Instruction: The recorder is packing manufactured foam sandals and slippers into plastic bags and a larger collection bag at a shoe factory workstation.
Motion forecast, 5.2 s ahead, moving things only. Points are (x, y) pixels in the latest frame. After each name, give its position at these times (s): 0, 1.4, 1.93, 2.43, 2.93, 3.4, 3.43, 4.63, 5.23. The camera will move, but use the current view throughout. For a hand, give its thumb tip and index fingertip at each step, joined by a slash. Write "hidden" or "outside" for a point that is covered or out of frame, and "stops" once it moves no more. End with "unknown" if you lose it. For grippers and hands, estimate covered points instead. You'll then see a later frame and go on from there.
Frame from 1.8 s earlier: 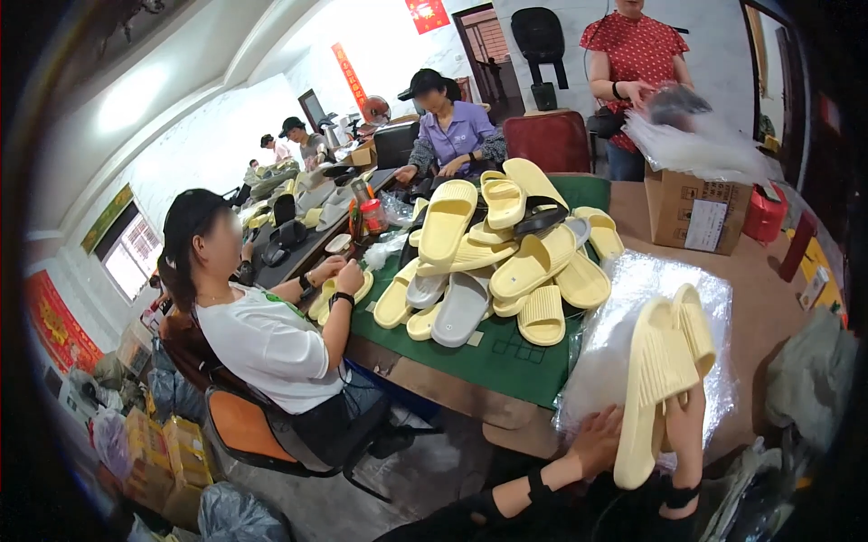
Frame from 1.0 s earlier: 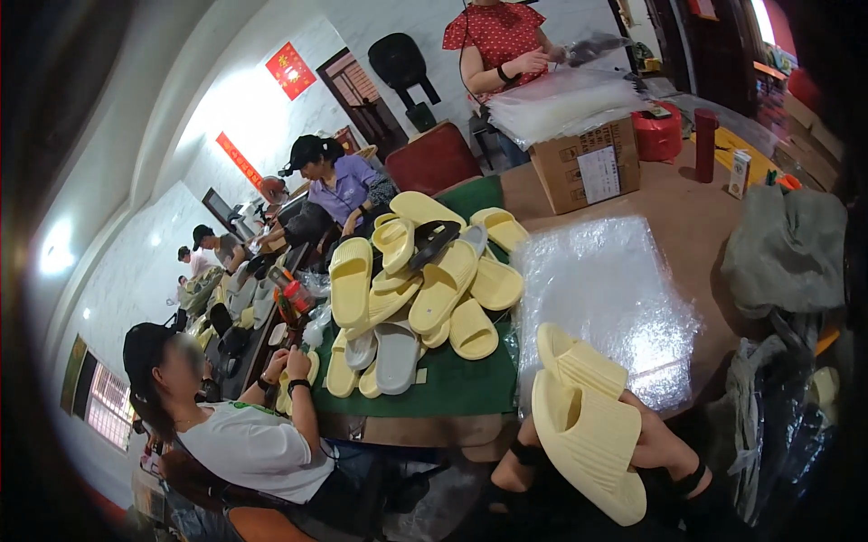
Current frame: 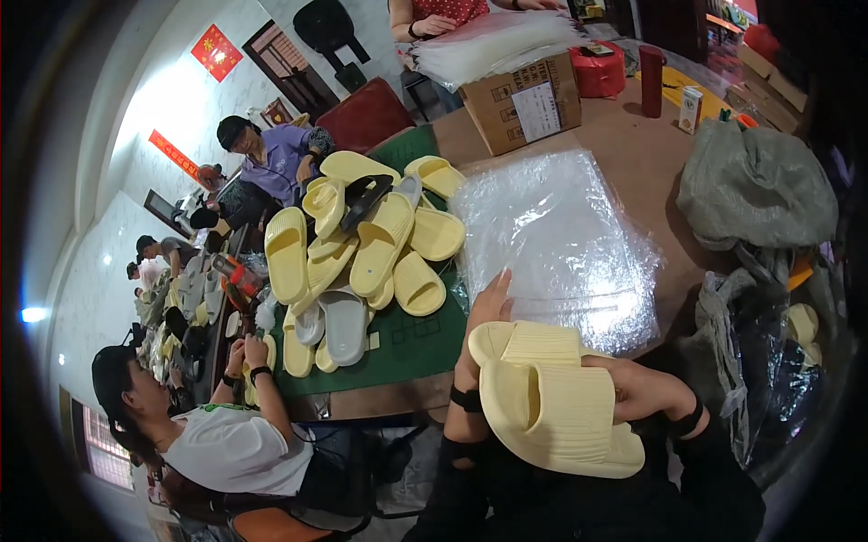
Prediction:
yellow foam slipper: (556, 417) (575, 343) (576, 317) (552, 274) (536, 295) (536, 266) (535, 262) (512, 271) (512, 271)
yellow foam slipper: (536, 347) (620, 288) (629, 281) (618, 260) (592, 265) (599, 255) (598, 250) (565, 255) (576, 243)
clear plastic bag: (559, 251) (539, 235) (545, 243) (539, 246) (554, 265) (567, 255) (567, 253) (536, 264) (549, 262)
left hand: (511, 303)/(506, 271) (522, 292)/(521, 275) (569, 318)/(577, 295) (605, 355)/(614, 330) (535, 301)/(515, 281) (552, 318)/(554, 305) (553, 318)/(555, 306) (536, 338)/(530, 318) (557, 329)/(553, 314)
right hand: (590, 415)/(560, 385) (614, 341)/(599, 320) (613, 328)/(609, 310) (573, 306)/(575, 288) (572, 302)/(577, 279) (566, 283)/(578, 264) (563, 284)/(575, 263) (565, 352)/(554, 304) (590, 312)/(605, 280)

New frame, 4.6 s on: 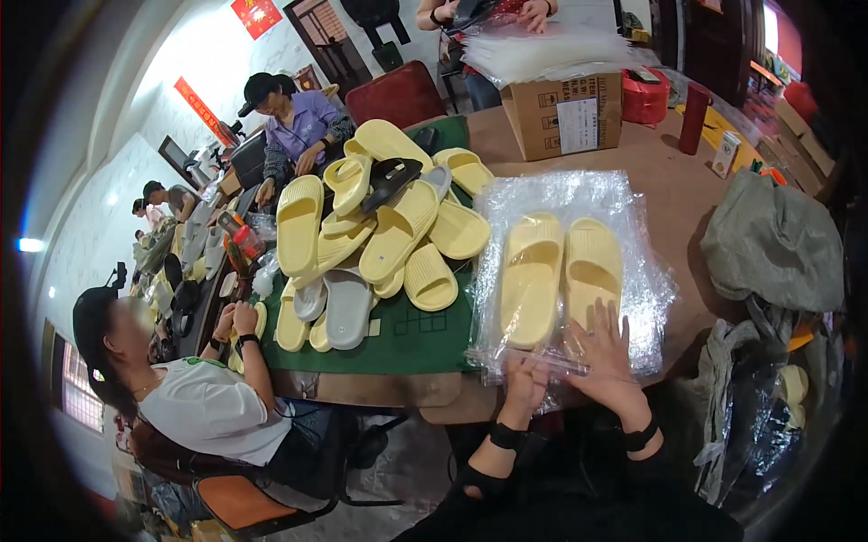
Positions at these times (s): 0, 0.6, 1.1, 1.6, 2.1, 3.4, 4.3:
yellow foam slipper: (532, 280) (532, 280) (532, 280) (532, 280) (532, 280) (532, 280) (579, 280)
yellow foam slipper: (594, 278) (604, 267) (609, 258) (609, 258) (609, 258) (609, 258) (626, 269)
clear plastic bag: (563, 282) (574, 282) (577, 282) (583, 281) (582, 276) (590, 281) (601, 288)
left hand: (541, 353)/(539, 331) (565, 347)/(562, 332) (561, 353)/(558, 338) (546, 353)/(560, 346) (553, 354)/(562, 340) (581, 345)/(589, 331) (610, 366)/(615, 345)
right hand: (569, 373)/(568, 323) (600, 336)/(621, 308) (576, 360)/(583, 360) (559, 376)/(563, 371) (557, 370)/(558, 344) (595, 361)/(604, 341) (635, 314)/(603, 313)

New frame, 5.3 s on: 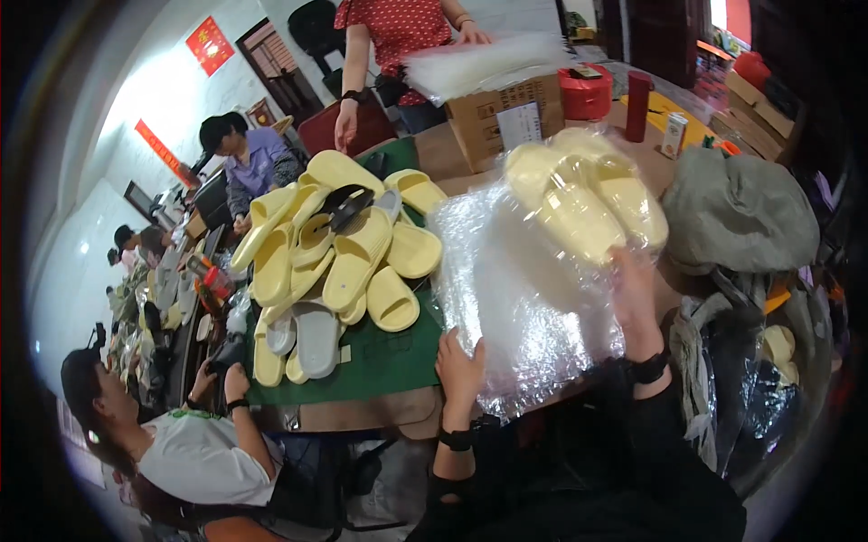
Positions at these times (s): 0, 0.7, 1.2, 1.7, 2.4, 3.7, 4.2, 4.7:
yellow foam slipper: (563, 203) (602, 181) stops
yellow foam slipper: (617, 187) (643, 193) stops
clear plastic bag: (590, 203) (623, 196) stops
left hand: (481, 342)/(454, 328) (166, 513)/(105, 444) (147, 507)/(102, 458) unknown
right hand: (614, 253)/(621, 236) (530, 332)/(540, 298) (533, 338)/(543, 306) (534, 337)/(543, 307) (536, 337)/(547, 305) (541, 340)/(549, 309) stops

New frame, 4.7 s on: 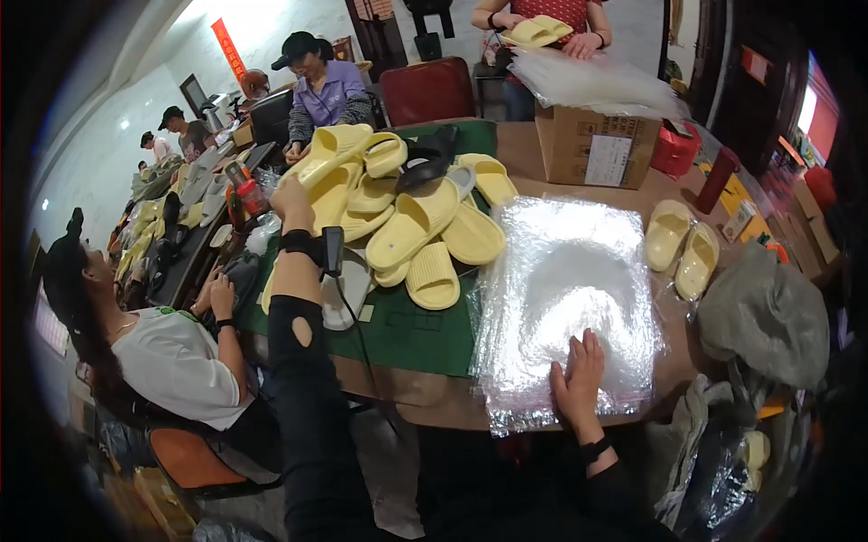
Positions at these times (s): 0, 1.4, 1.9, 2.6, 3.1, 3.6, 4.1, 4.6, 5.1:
yellow foam slipper: (342, 146) (573, 303) (572, 320) (572, 320) (572, 320) (572, 320) (556, 320) (616, 397) (595, 451)
yellow foam slipper: (319, 156) (599, 301) (617, 316) (593, 302) (594, 303) (598, 311) (595, 312) (582, 321) (555, 365)
left hand: (291, 174)/(293, 171) (562, 360)/(566, 346) (585, 405)/(598, 372) (557, 413)/(560, 396) (563, 410)/(575, 375) (568, 413)/(573, 381) (569, 410)/(571, 380) (536, 401)/(562, 389) (488, 373)/(513, 361)
right hand: (558, 366)/(576, 340) (547, 370)/(563, 340) (610, 354)/(612, 338) (586, 349)/(609, 318) (605, 348)/(622, 323) (563, 354)/(570, 328) (538, 320)/(557, 295) (562, 404)/(566, 349) (563, 456)/(551, 402)

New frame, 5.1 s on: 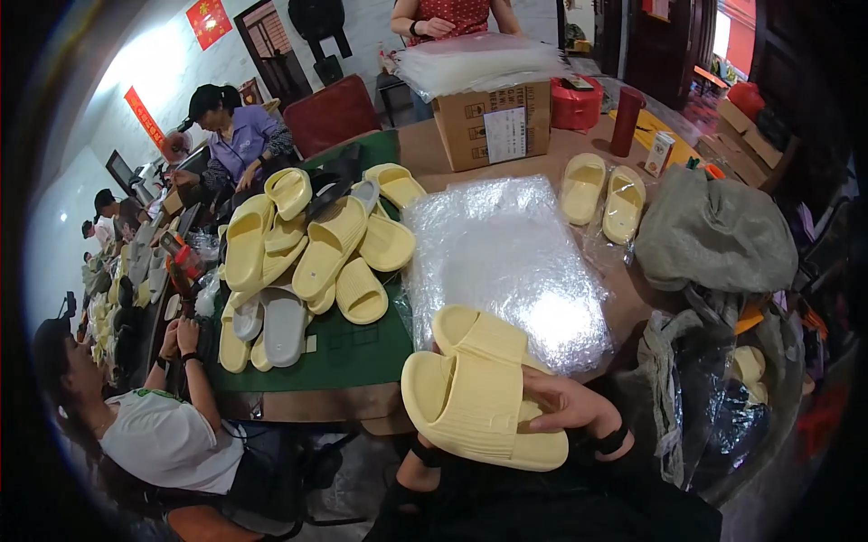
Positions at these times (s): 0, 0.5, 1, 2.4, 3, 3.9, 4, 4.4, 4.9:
yellow foam slipper: (477, 413) (482, 428) (482, 453) (485, 444) (514, 364) (535, 295) (536, 300) (502, 277) (476, 297)
yellow foam slipper: (488, 341) (482, 361) (479, 382) (495, 378) (569, 328) (552, 284) (548, 291) (528, 277) (523, 291)
clear plastic bag: (505, 274) (505, 274) (506, 273) (502, 275) (496, 277) (631, 294) (624, 306) (562, 290) (507, 294)
left hand: (445, 367)/(462, 349) (444, 393)/(448, 370) (472, 335)/(468, 297) (435, 306)/(431, 286) (467, 324)/(471, 304) (492, 381)/(482, 349) (470, 359)/(447, 325) (467, 353)/(469, 342) (472, 354)/(473, 341)
right hand: (526, 428)/(498, 378) (530, 450)/(495, 397) (537, 473)/(495, 423) (537, 464)/(501, 416) (535, 392)/(543, 364) (516, 342)/(513, 314) (502, 340)/(508, 308) (489, 333)/(499, 300) (529, 368)/(533, 367)

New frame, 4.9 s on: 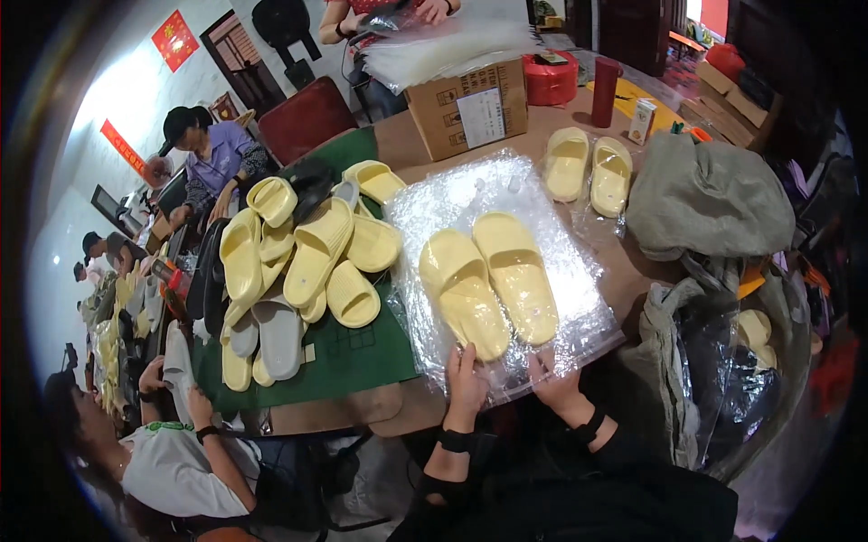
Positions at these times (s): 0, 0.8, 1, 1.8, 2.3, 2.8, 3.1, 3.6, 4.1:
yellow foam slipper: (464, 293) (466, 295) (465, 293) (466, 270) (486, 292) (500, 297) (468, 306) (580, 143) (581, 176)
yellow foam slipper: (515, 276) (515, 244) (515, 244) (515, 244) (538, 265) (541, 271) (522, 277) (629, 157) (624, 184)
clear plastic bag: (495, 287) (494, 278) (493, 278) (495, 270) (508, 295) (520, 302) (508, 312) (599, 167) (603, 192)
left hand: (471, 346)/(471, 332) (475, 345)/(473, 333) (476, 347)/(473, 331) (491, 346)/(492, 331) (523, 362)/(526, 340) (517, 380)/(514, 360) (526, 379)/(521, 355) (528, 375)/(525, 348) (526, 378)/(525, 348)
right hand: (530, 355)/(534, 353) (516, 358)/(520, 359) (504, 368)/(507, 364) (503, 426)/(480, 426) (539, 357)/(524, 334) (535, 335)/(525, 321) (533, 344)/(526, 314) (575, 200)/(572, 186) (617, 199)/(613, 181)

